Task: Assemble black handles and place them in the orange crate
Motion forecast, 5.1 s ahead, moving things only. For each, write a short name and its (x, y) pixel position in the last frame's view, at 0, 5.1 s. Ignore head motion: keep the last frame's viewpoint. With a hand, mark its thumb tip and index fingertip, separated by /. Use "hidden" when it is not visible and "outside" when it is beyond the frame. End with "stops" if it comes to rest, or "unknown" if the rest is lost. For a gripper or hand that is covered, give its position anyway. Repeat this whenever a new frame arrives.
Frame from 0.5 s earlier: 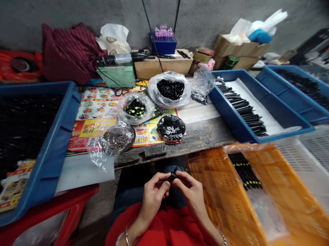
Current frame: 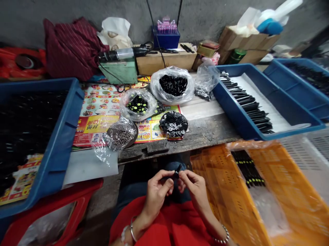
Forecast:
right hand: (179, 172)/(179, 182) (177, 99)/(169, 98)

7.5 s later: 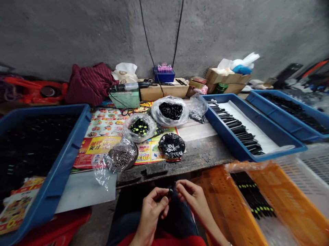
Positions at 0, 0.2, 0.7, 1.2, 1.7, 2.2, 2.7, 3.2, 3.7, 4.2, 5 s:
black handle with yellow-green button: (171, 192) (172, 192) (170, 192) (170, 194) (171, 194) (173, 195) (174, 196) (175, 199) (175, 201) (178, 197) (180, 196)
left hand: (170, 197)/(169, 194) (170, 197)/(170, 194) (169, 196)/(168, 194) (171, 198)/(169, 195) (171, 197)/(170, 194) (173, 199)/(172, 197) (175, 202)/(173, 199) (177, 204)/(175, 202) (176, 203)/(175, 202) (177, 202)/(175, 198) (171, 204)/(170, 197)
right hand: (176, 187)/(174, 189) (179, 186)/(179, 185) (196, 178)/(196, 190) (198, 177)/(196, 190) (188, 187)/(191, 191) (177, 193)/(174, 195) (175, 198)/(178, 204) (177, 198)/(181, 208) (177, 195)/(176, 213) (180, 194)/(180, 196) (176, 203)/(171, 198)

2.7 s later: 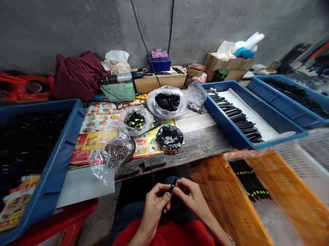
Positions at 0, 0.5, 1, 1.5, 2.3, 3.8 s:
right hand: (173, 188)/(176, 193) (174, 188)/(179, 198) (175, 186)/(175, 202) (177, 185)/(178, 187) (173, 193)/(169, 188) (177, 190)/(177, 189)

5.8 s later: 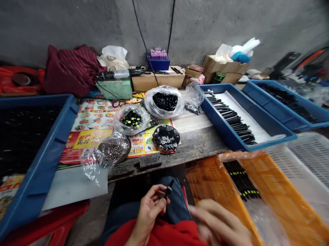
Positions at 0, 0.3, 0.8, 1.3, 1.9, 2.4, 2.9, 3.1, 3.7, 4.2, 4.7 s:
black handle with yellow-green button: (169, 190) (171, 190) (174, 193) (175, 191) (175, 191) (175, 191) (175, 190) (175, 191) (178, 193) (180, 202) (179, 200)
left hand: (167, 199)/(167, 190) (169, 198)/(168, 190) (173, 204)/(172, 196) (172, 201)/(170, 195) (168, 203)/(168, 195) (166, 204)/(167, 197) (166, 203)/(168, 196) (165, 205)/(168, 198) (163, 207)/(165, 204) (179, 219)/(167, 205) (180, 219)/(169, 205)
right hand: (194, 211)/(186, 202) (176, 195)/(173, 193) (175, 194)/(178, 205) (175, 191)/(175, 195) (171, 197)/(169, 188) (171, 198)/(168, 192) (171, 201)/(167, 196) (170, 202)/(167, 200) (172, 205)/(169, 201) (182, 200)/(175, 192) (181, 196)/(175, 190)

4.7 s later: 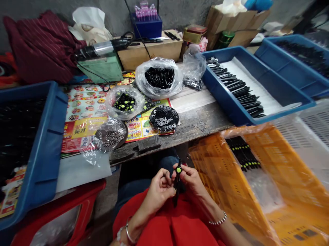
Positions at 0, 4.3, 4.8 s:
right hand: (180, 173)/(174, 168) (180, 174)/(173, 174) (196, 149)/(191, 147)

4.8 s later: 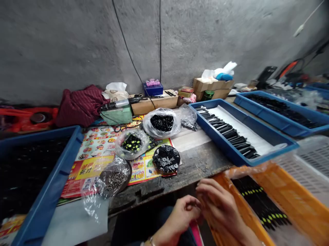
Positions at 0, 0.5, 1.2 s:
left hand: (203, 211)/(203, 209) (154, 133)/(158, 133) (150, 115)/(150, 115)
right hand: (203, 195)/(197, 192) (178, 133)/(170, 131) (182, 132)/(178, 129)

